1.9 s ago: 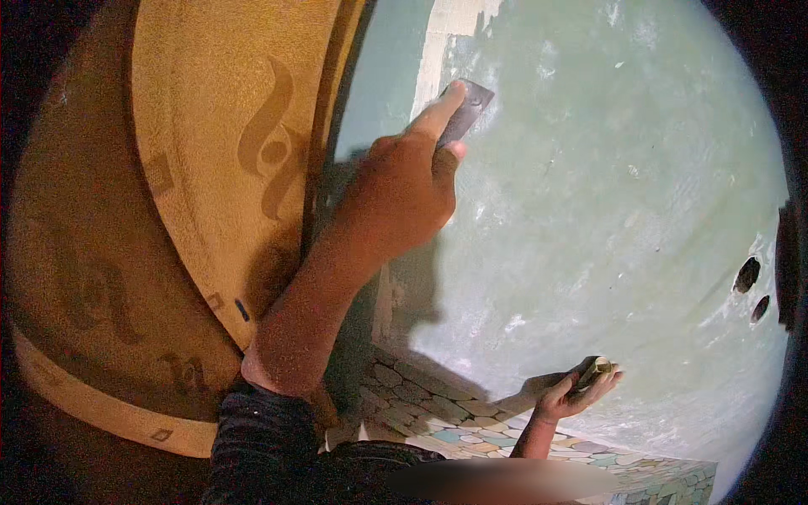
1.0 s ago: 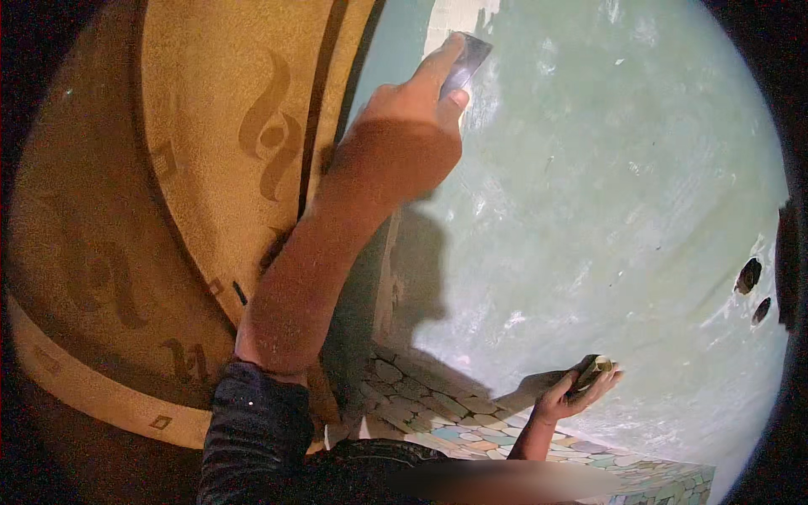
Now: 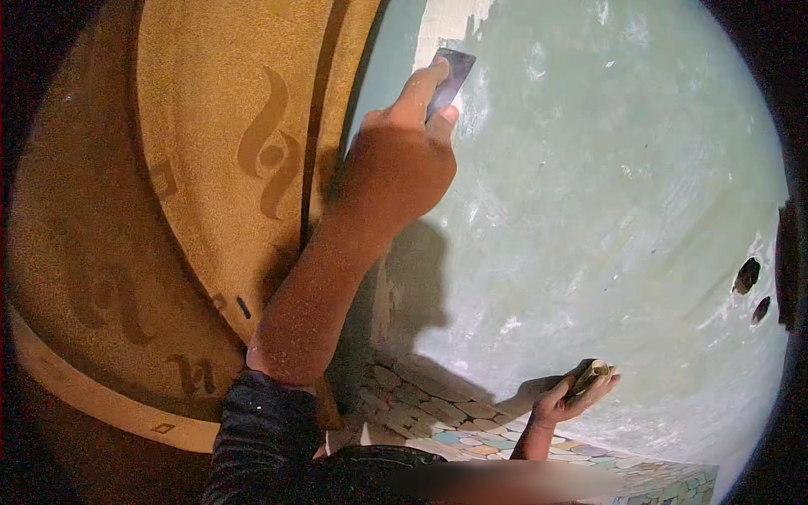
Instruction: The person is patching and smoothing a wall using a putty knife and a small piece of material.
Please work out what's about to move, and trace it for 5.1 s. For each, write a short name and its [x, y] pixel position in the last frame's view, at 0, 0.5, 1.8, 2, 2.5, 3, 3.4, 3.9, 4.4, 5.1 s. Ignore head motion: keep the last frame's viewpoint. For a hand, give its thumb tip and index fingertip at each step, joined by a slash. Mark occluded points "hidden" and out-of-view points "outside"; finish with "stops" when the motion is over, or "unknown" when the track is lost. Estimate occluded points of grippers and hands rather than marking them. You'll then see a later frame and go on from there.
metal putty knife: [446, 88] [443, 93] [442, 87] [439, 99] [433, 174] [459, 140] [464, 130] [479, 162] [456, 120] [432, 176]
left hand: [446, 115]/[435, 73] [444, 114]/[436, 70] [442, 109]/[437, 72] [440, 128]/[435, 92] [430, 206]/[430, 161] [453, 174]/[454, 135] [463, 174]/[458, 119] [476, 183]/[467, 138] [452, 149]/[447, 103] [429, 193]/[434, 142]

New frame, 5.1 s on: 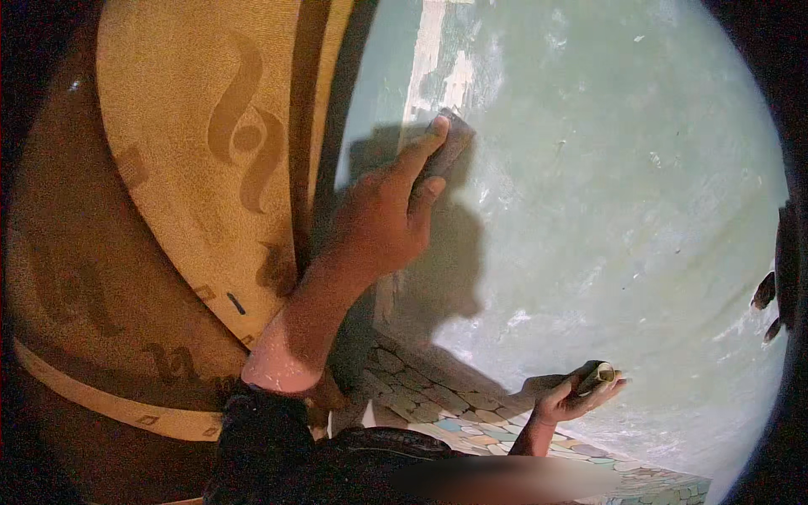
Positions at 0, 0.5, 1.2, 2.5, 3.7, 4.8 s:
metal putty knife: [444, 151] [434, 126] [447, 178] [402, 349] [555, 400] [643, 384]
folded piece of sandpaper: [596, 377] [598, 380] [598, 380] [530, 404] [475, 285] hidden
left hand: [441, 170]/[448, 115] [427, 157]/[433, 101] [448, 201]/[450, 143] [399, 361]/[404, 346] [479, 331]/[486, 299] [482, 87]/[497, 38]
right hand: [578, 380]/[612, 378] [578, 380]/[611, 384] [581, 380]/[613, 382] [526, 422]/[551, 398] [528, 410]/[546, 390] [627, 389]/[657, 390]

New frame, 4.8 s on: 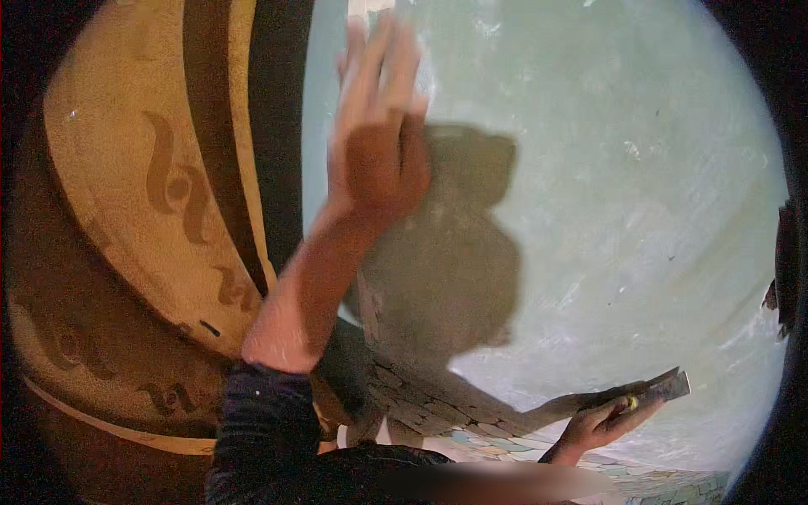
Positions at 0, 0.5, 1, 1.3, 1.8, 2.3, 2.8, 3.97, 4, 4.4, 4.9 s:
left hand: [415, 90]/[422, 30] [398, 150]/[398, 92] [386, 163]/[376, 116] outside outside [415, 41]/[417, 8] [439, 125]/[443, 68] [417, 101]/[426, 44] [413, 53]/[422, 6] [412, 196]/[420, 135] [418, 203]/[421, 137]
right hand: [628, 401]/[662, 399] [609, 389]/[655, 385] [608, 388]/[655, 387] unknown

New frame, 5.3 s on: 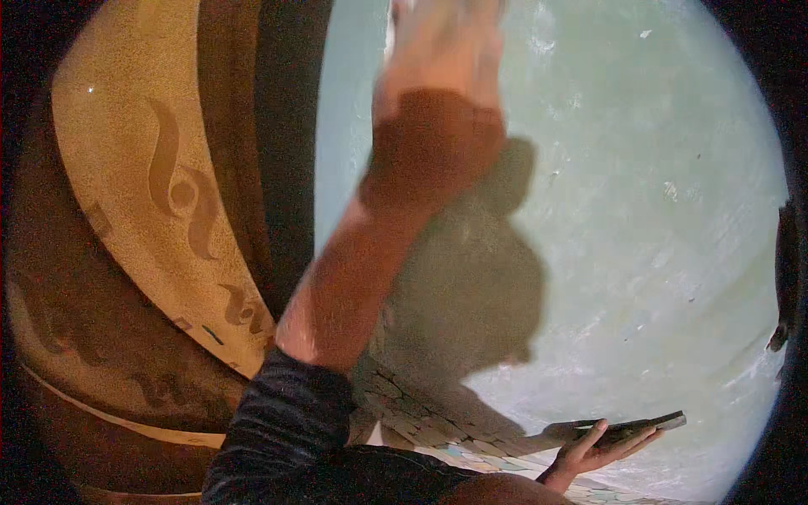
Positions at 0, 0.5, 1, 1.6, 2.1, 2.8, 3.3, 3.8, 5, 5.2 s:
folded piece of sandpaper: hidden hidden hidden hidden hidden [420, 1] [423, 10] [411, 12] [416, 32] [419, 94]
left hand: [482, 65]/outside outside [489, 62]/[496, 14] [487, 59]/[495, 8] [446, 160]/[450, 105] outside [446, 25]/[399, 6] [425, 34]/[391, 7] [440, 30]/[418, 21] [444, 75]/[425, 64]

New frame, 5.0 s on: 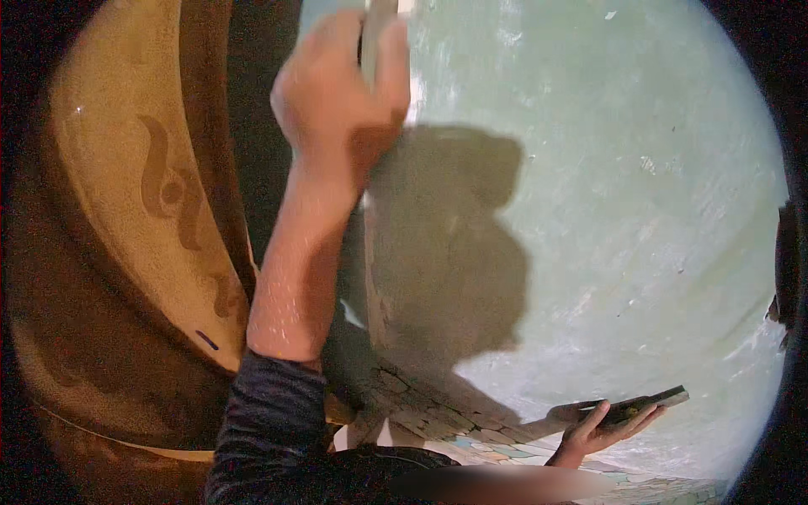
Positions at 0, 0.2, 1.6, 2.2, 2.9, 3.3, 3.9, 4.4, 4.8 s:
metal putty knife: [638, 407] [640, 406] [639, 407] [635, 403] hidden hidden [646, 404] [572, 436] [514, 418]
folded piece of sandpaper: [377, 32] [386, 94] [419, 79] [375, 76] [482, 89] [456, 148] [463, 266] [447, 343] [451, 412]
left hand: [401, 27]/[379, 19] [409, 72]/[390, 63] [438, 76]/[418, 64] [409, 90]/[383, 78] [493, 119]/[472, 98] [480, 164]/[462, 142] [471, 276]/[456, 251] [458, 349]/[452, 339] [444, 399]/[456, 401]

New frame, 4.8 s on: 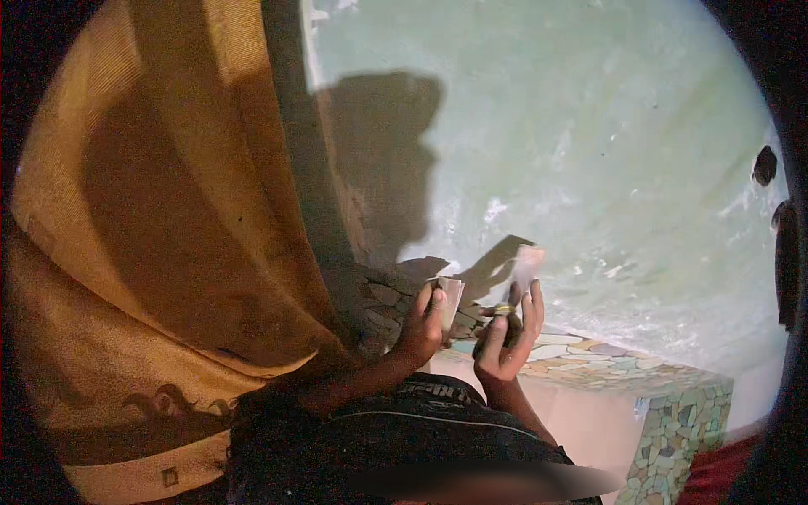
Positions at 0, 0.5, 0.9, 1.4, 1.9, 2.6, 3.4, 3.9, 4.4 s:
metal putty knife: [514, 293] [466, 287] [476, 272] [421, 253] [390, 145] [400, 118] [411, 119] [418, 282] [470, 311]
folded piece of sandpaper: [448, 303] [458, 321] [476, 311] [554, 306] [615, 272] [613, 274] [612, 273] [525, 294] [487, 298]
left hand: [439, 289]/[451, 292] [446, 305]/[471, 311] [458, 309]/[474, 301] [446, 265]/[416, 224] [413, 168]/[387, 117] [411, 147]/[397, 97] [420, 147]/[406, 94] [423, 278]/[425, 278] [469, 307]/[478, 296]
right hand: [506, 318]/[529, 293] [475, 330]/[475, 316] [463, 332]/[483, 305] [547, 321]/[558, 292] [611, 280]/[620, 267] [610, 283]/[623, 266] [608, 284]/[621, 267] [521, 309]/[524, 298] [479, 320]/[486, 318]

